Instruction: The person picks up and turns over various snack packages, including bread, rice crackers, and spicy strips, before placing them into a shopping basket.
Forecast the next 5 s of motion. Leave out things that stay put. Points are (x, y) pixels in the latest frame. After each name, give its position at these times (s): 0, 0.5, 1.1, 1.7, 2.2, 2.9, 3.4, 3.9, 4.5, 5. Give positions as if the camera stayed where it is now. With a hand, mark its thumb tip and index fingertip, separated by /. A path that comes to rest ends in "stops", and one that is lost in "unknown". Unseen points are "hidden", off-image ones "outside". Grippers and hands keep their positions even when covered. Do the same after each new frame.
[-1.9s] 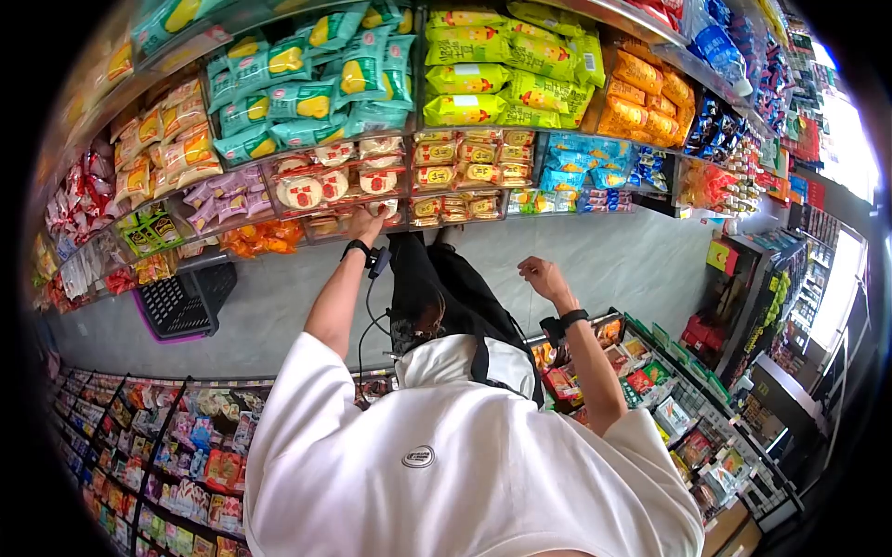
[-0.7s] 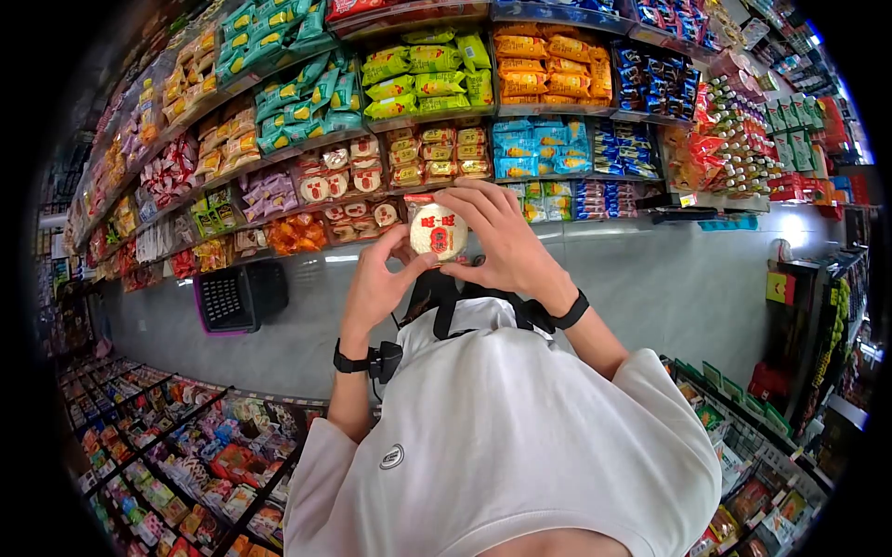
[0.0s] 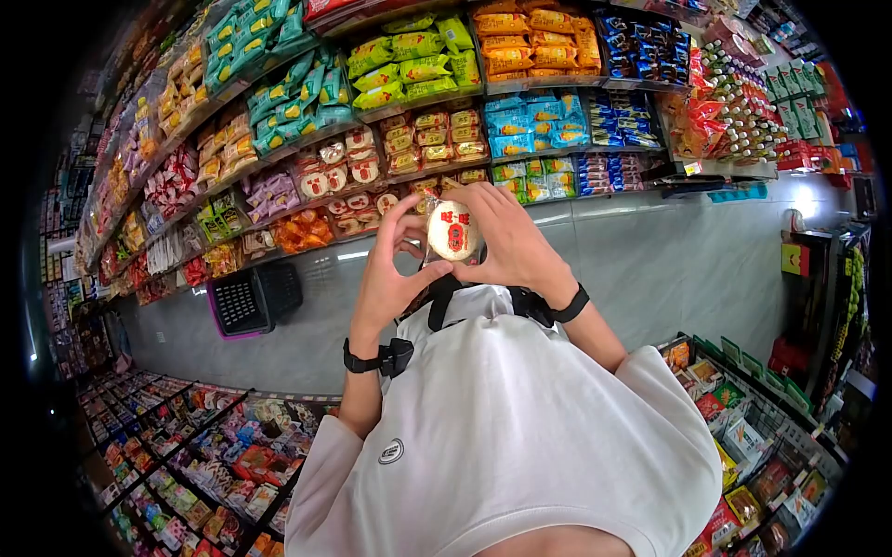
round white rice cracker pack: (452, 231) (350, 246) (272, 244) (281, 239) (299, 231) (318, 218) (318, 222) (309, 233) (310, 231) (303, 223)
left hand: (454, 261)/(423, 201) (354, 274)/(333, 216) (276, 261)/(264, 221) (279, 268)/(266, 242) (294, 257)/(278, 248) (301, 242)/(297, 233) (304, 242)/(301, 235) (295, 244)/(287, 205) (298, 241)/(294, 200) (290, 236)/(292, 202)
right hand: (454, 260)/(450, 194) (358, 276)/(347, 210) unknown

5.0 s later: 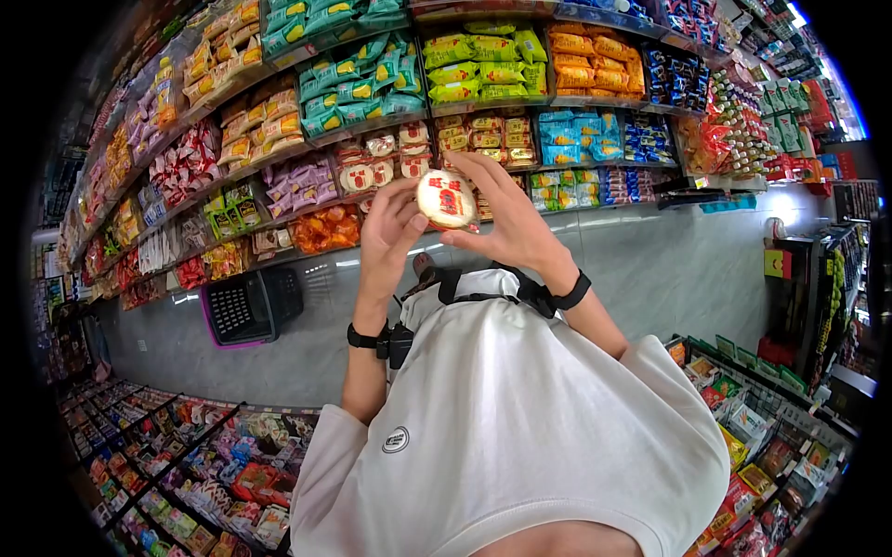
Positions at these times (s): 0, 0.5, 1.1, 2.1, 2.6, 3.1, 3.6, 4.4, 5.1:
round white rice cracker pack: (446, 199) (417, 186) (423, 186) (419, 184) (416, 191) (417, 209) (419, 208) (418, 195) (343, 205)
left hand: (428, 212)/(420, 176) (407, 208)/(380, 176) (413, 200)/(387, 172) (391, 198)/(399, 165) (404, 218)/(386, 170) (403, 243)/(384, 187) (405, 244)/(384, 187) (397, 221)/(375, 167) (332, 230)/(316, 190)
right hand: (444, 235)/(449, 161) (456, 212)/(465, 191) (457, 203)/(460, 188) (441, 190)/(448, 169) (453, 200)/(457, 192) (449, 229)/(453, 161) (446, 227)/(438, 168) (443, 213)/(447, 135) (363, 219)/(354, 168)

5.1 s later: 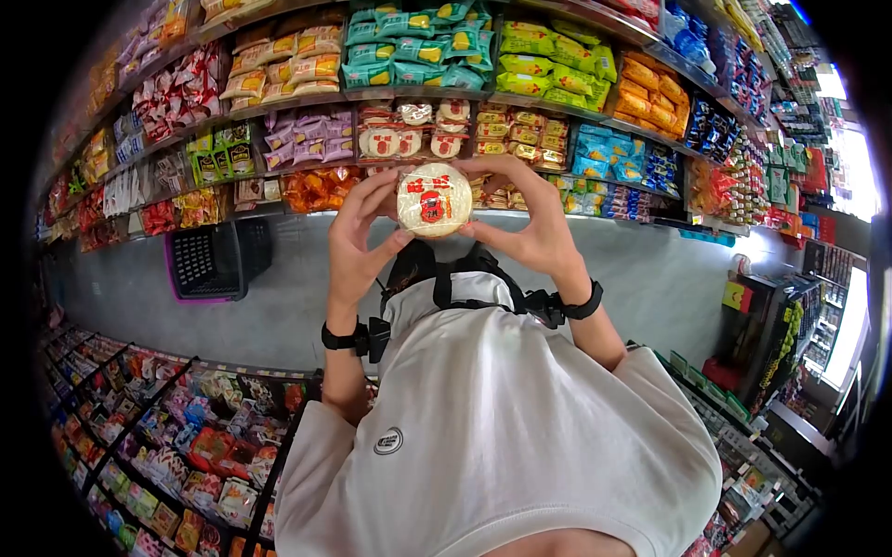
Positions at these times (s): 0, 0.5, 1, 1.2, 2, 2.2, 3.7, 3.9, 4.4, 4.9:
round white rice cracker pack: (433, 201) (367, 146) (408, 172) (438, 186) (429, 169) (429, 171) (455, 185) (455, 185) (455, 185) hidden
lime green snack packet: (574, 53) (574, 53) (574, 53) (574, 53) (574, 53) (574, 53) (574, 53) (576, 54) (569, 52) (584, 180)
left hand: (413, 228)/(391, 169) (376, 184)/(379, 147) (397, 203)/(400, 180) (379, 200)/(380, 183) (318, 244)/(319, 233) (330, 247)/(331, 237) (422, 217)/(422, 201) (437, 255)/(435, 238) (470, 273)/(466, 256) (570, 227)/(568, 186)
right hand: (464, 228)/(466, 164) (409, 190)/(419, 148) (421, 210)/(427, 170) (442, 210)/(459, 179) (411, 201)/(419, 172) (414, 196)/(419, 172) (621, 108)/(625, 97) (606, 71)/(622, 50) (597, 73)/(612, 60) (641, 205)/(657, 180)

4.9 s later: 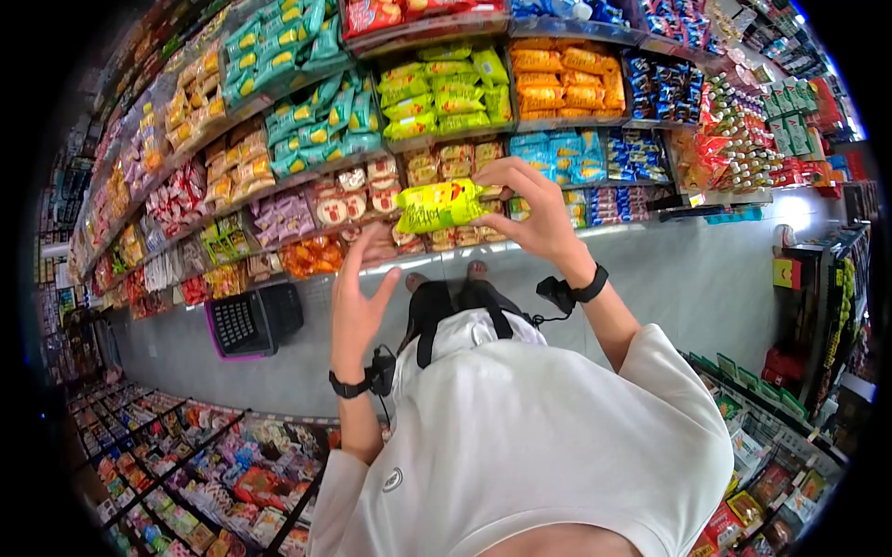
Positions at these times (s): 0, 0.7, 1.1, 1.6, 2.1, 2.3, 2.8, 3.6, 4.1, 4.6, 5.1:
lime green snack packet: (439, 206) (394, 241) (354, 231) (343, 222) (354, 199) (366, 185) (382, 181) (376, 178) stops
left hand: (398, 263)/(384, 225) (345, 277)/(327, 229) (294, 252)/(291, 209) (280, 235)/(278, 208) (294, 208)/(289, 196) (307, 194)/(302, 183) (344, 200)/(334, 170) (341, 196)/(322, 165) (336, 198)/(317, 167) (341, 196)/(322, 160) (329, 195)/(314, 163)
right hand: (480, 213)/(483, 179) (408, 249)/(409, 208) (357, 247)/(362, 206) (346, 229)/(335, 192) (360, 201)/(346, 163) (376, 182)/(361, 142) (399, 163)/(395, 125) (405, 159)/(405, 141) (403, 148)/(396, 133) (405, 152)/(404, 138) (398, 161)/(392, 110)

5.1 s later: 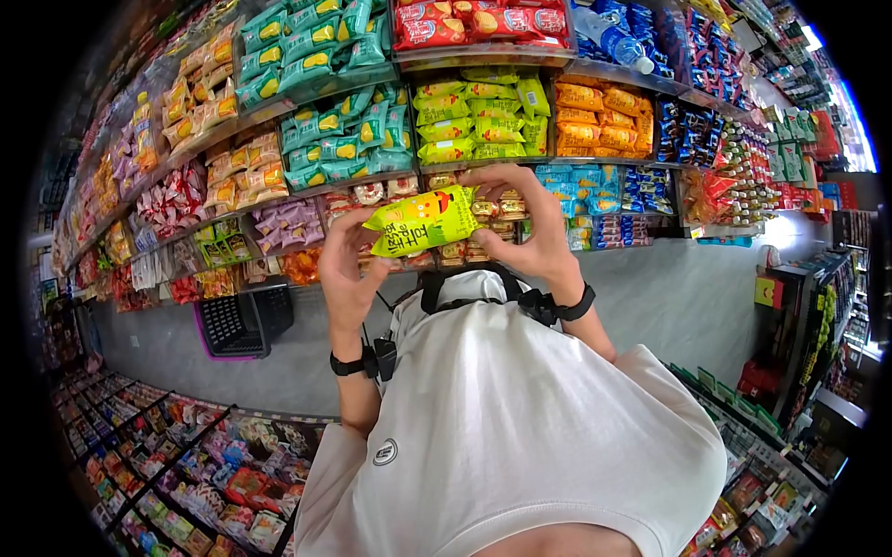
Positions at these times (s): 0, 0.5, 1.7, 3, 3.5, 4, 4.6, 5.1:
lime green snack packet: (422, 221) (421, 226) (452, 222) hidden hidden hidden hidden hidden
left hand: (392, 249)/(369, 206) (389, 254)/(366, 205) (417, 249)/(402, 205) (357, 465)/(345, 460) outside outside outside outside
right hand: (478, 227)/(479, 171) (471, 228)/(485, 182) (502, 224)/(491, 180) (447, 299)/(439, 297) (369, 476)/(369, 476) (364, 521)/(366, 522) (357, 524)/(360, 527) (392, 554)/(393, 556)

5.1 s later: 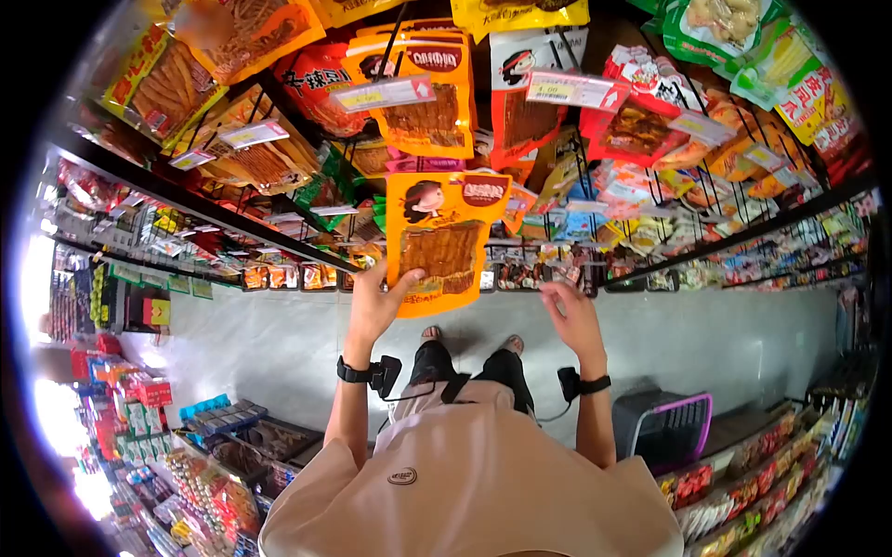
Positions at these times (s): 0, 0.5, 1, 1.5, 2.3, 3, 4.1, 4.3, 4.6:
orange spicy strip packet: (442, 241) (396, 276) (357, 277) (392, 281) (468, 281) (524, 277) (429, 176) (424, 145) (415, 156)
left hand: (416, 267)/(408, 257) (374, 303)/(373, 290) (344, 312)/(339, 281) (366, 311)/(365, 279) (435, 308)/(432, 270) (489, 297)/(490, 267) (398, 108)/(399, 103) (391, 103)/(392, 88) (382, 92)/(390, 73)
right hand: (546, 296)/(547, 285) (407, 309)/(424, 285) (370, 309)/(392, 292) (407, 315)/(430, 302) (489, 319)/(501, 296) (540, 316)/(554, 295) (497, 283)/(505, 258) (493, 293)/(498, 270) (480, 305)/(484, 286)

